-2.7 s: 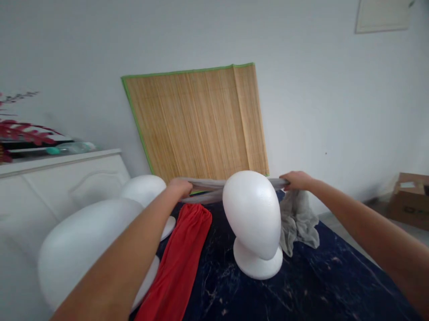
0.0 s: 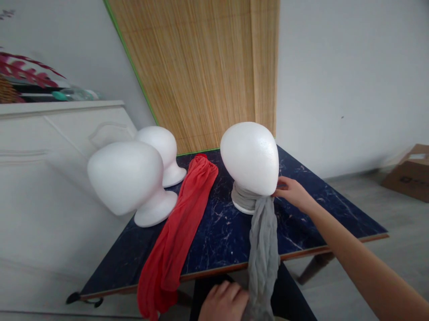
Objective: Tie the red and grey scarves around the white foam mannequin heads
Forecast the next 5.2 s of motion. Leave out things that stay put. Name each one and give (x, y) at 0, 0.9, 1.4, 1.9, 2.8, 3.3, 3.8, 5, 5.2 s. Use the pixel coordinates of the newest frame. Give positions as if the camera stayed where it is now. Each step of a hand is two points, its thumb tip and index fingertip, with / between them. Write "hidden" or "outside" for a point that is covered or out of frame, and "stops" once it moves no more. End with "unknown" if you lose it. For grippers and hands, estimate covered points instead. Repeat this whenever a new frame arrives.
grey scarf: (263, 232) (263, 221) (296, 170) (316, 140) (276, 151) stops
white foam mannequin head: (250, 165) (250, 165) (293, 128) (328, 97) (270, 127) stops
white foam mannequin head: (130, 180) (130, 180) (130, 180) (130, 180) (130, 180) (130, 180) (137, 185) hidden hidden
left hand: (259, 306)/(256, 286) (241, 200)/(233, 187) (268, 179)/(263, 165) (271, 195)/(267, 183) (273, 197)/(267, 183) (167, 190)/(108, 193) (160, 208)/(145, 201) (209, 191)/(203, 173) (204, 171)/(198, 164)
right hand: (273, 192)/(270, 187) (262, 198)/(260, 180) unknown

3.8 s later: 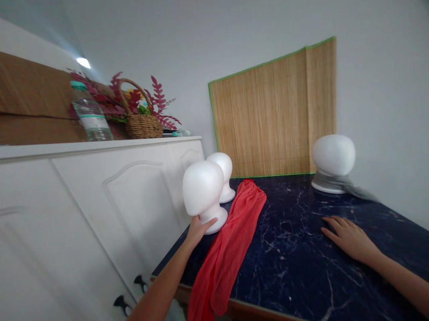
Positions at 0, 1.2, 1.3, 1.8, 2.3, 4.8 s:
coral red scarf: (231, 245) (231, 245) (231, 245) (251, 212) (241, 199) (269, 214)
white foam mannequin head: (204, 193) hidden hidden (305, 195) stops
left hand: (214, 218)/(204, 209) (262, 213)/(256, 194) (254, 193)/(249, 185) (257, 180)/(254, 179) (241, 137)/(246, 135) (251, 223)/(253, 229)

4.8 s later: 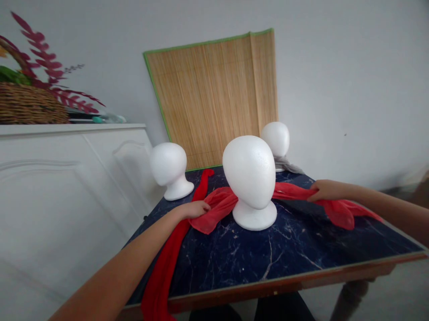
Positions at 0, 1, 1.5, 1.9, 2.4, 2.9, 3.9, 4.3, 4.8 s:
coral red scarf: (227, 202) (257, 228) (259, 228) (253, 230) (253, 227) (250, 229) (251, 228) (248, 234) (246, 238)
left hand: (207, 215)/(209, 220) (247, 230)/(253, 224) (250, 227)/(257, 219) unknown
right hand: (308, 201)/(317, 202) (264, 228)/(262, 220) (263, 230)/(261, 223) (259, 219)/(257, 222) (267, 230)/(268, 227) (252, 222)/(263, 229) (264, 220)/(263, 199) (258, 225)/(257, 193) (264, 222)/(258, 192)

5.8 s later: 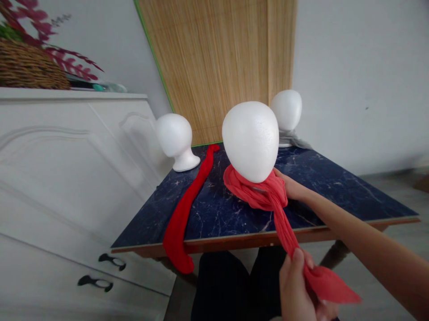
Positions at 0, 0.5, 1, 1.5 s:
coral red scarf: (268, 194) (267, 193) (294, 180) (339, 148)
white foam mannequin head: (251, 148) (247, 149) (282, 130) (335, 107)
left hand: (296, 247)/(310, 268) (243, 217)/(242, 216) (284, 169)/(269, 146) (293, 180)/(286, 165)
right hand: (265, 189)/(262, 167) (275, 180)/(273, 157) (275, 161)/(281, 138) (325, 131)/(329, 118)

